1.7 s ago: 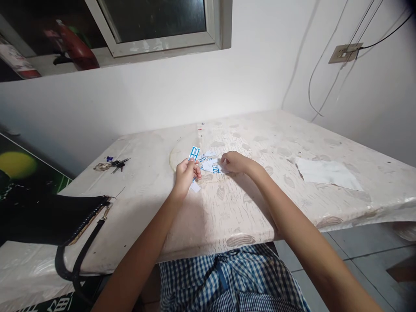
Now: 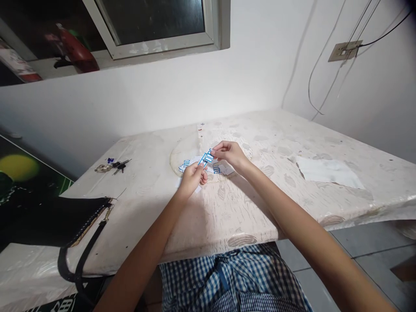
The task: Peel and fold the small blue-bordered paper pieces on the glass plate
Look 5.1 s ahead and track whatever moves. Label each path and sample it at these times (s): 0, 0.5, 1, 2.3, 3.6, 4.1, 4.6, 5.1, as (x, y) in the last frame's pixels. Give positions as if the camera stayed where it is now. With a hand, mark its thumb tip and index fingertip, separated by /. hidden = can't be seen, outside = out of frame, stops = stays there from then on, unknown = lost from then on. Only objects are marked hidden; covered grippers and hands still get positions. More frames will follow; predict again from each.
blue-bordered paper label: hidden hidden hidden hidden hidden (223, 168) (223, 167) (212, 153)
right hand: (209, 153)/(214, 152) (208, 156)/(212, 157) (207, 158)/(212, 157) (209, 161)/(208, 156) (232, 175)/(225, 170) (231, 175)/(225, 170) (232, 169)/(229, 172) (215, 155)/(210, 150)

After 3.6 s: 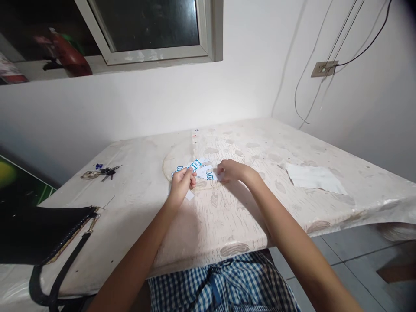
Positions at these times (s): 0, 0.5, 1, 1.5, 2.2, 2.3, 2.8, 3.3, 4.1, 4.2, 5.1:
blue-bordered paper label: hidden (217, 175) (216, 174) (206, 161) (203, 167) (203, 167) hidden hidden hidden hidden hidden
left hand: (194, 168)/(196, 176) (195, 169)/(197, 178) (195, 169)/(197, 178) (197, 168)/(198, 178) (203, 170)/(204, 178) (203, 170)/(204, 178) (203, 170)/(205, 179) (202, 170)/(204, 178) (200, 169)/(201, 177) (200, 169)/(201, 177) (195, 168)/(194, 174)
right hand: (225, 182)/(219, 177) (224, 182)/(219, 177) (225, 176)/(223, 179) (209, 162)/(203, 157) (206, 165)/(203, 164) (206, 166)/(203, 164) (204, 167)/(201, 165) (206, 167)/(201, 168) (206, 167)/(198, 162) (205, 166)/(197, 161) (224, 183)/(228, 181)

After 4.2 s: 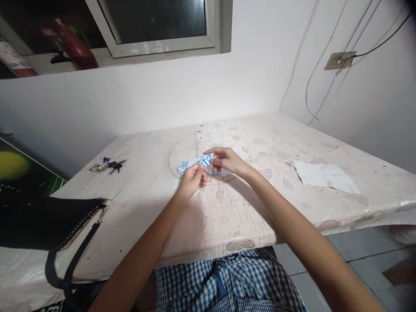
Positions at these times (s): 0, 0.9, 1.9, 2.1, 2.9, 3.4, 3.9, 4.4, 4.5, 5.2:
blue-bordered paper label: hidden (222, 172) (222, 171) (223, 171) (216, 161) (211, 160) (208, 158) hidden hidden hidden
right hand: (211, 161)/(203, 156) (230, 179)/(233, 177) (230, 179)/(227, 178) (229, 179)/(224, 172) (221, 156)/(211, 160) (212, 157)/(210, 157) (208, 159)/(211, 159) (208, 162)/(206, 153) (208, 162)/(204, 154) (208, 165)/(203, 157)

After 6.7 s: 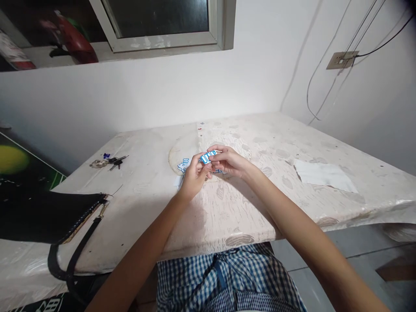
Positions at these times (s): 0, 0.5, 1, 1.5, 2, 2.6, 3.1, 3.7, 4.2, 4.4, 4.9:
left hand: (212, 165)/(208, 156) (209, 165)/(207, 156) (200, 157)/(206, 164) (202, 158)/(206, 165) (200, 157)/(206, 163) (208, 163)/(204, 153) (209, 163)/(205, 153) (202, 157)/(204, 160) stops
right hand: (211, 160)/(209, 152) (210, 161)/(209, 154) (210, 160)/(208, 153) (210, 159)/(208, 151) (210, 159)/(208, 152) (206, 162)/(204, 155) (206, 161)/(201, 154) (207, 157)/(205, 149) (206, 160)/(205, 154) (206, 159)/(203, 153) (205, 163)/(203, 157)

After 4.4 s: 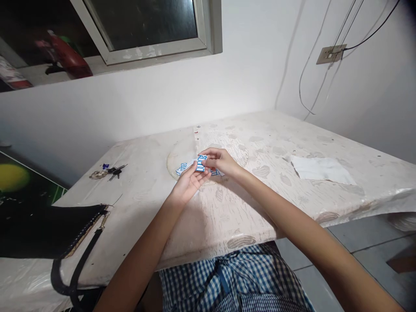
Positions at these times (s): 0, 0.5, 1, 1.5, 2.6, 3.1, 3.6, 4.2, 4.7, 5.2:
stack of blue-bordered paper labels: (201, 164) (201, 167) (203, 158) (204, 159) (197, 161) (197, 162) (191, 160) (189, 160) (194, 161) (197, 163)
blue-bordered paper label: hidden hidden hidden hidden hidden hidden hidden (215, 166) (212, 162) (209, 158)
left hand: (197, 162)/(201, 163) (198, 163)/(201, 162) (196, 162)/(199, 162) (196, 161)/(202, 163) (195, 165)/(194, 164) (202, 166)/(204, 169) (196, 162)/(197, 171) (194, 163)/(196, 172) (197, 163)/(198, 173) (201, 165)/(201, 173)
right hand: (202, 163)/(199, 157) (202, 167)/(199, 161) (205, 158)/(204, 152) (205, 159)/(205, 153) (197, 162)/(194, 154) (200, 165)/(194, 157) (217, 151)/(214, 149) (218, 173)/(219, 170) unknown

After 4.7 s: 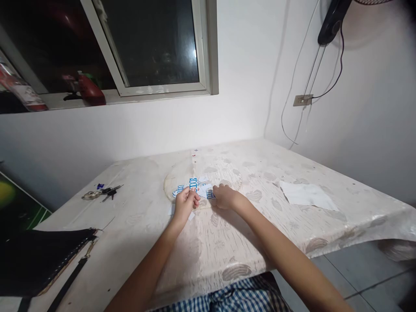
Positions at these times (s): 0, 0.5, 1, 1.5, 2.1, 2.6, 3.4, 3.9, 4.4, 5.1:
stack of blue-bordered paper labels: (194, 185) (196, 186) (204, 190) (206, 190) (203, 191) (204, 189) (190, 183) (192, 184) stops
blue-bordered paper label: hidden hidden hidden hidden hidden hidden (210, 193) (211, 191) (212, 192) (205, 187)
left hand: (197, 187)/(197, 196) (200, 188)/(200, 196) (209, 193)/(208, 200) (211, 194)/(212, 199) (210, 194)/(211, 200) (209, 193)/(210, 199) (193, 186)/(196, 190) (194, 186)/(198, 191) (196, 187)/(198, 192) (198, 188)/(200, 193)

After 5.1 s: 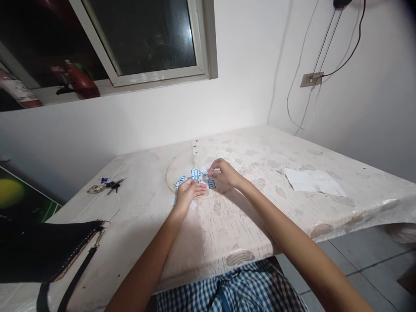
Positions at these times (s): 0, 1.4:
stack of blue-bordered paper labels: (195, 175) (203, 180)
left hand: (198, 178)/(201, 183) (209, 182)/(209, 188)

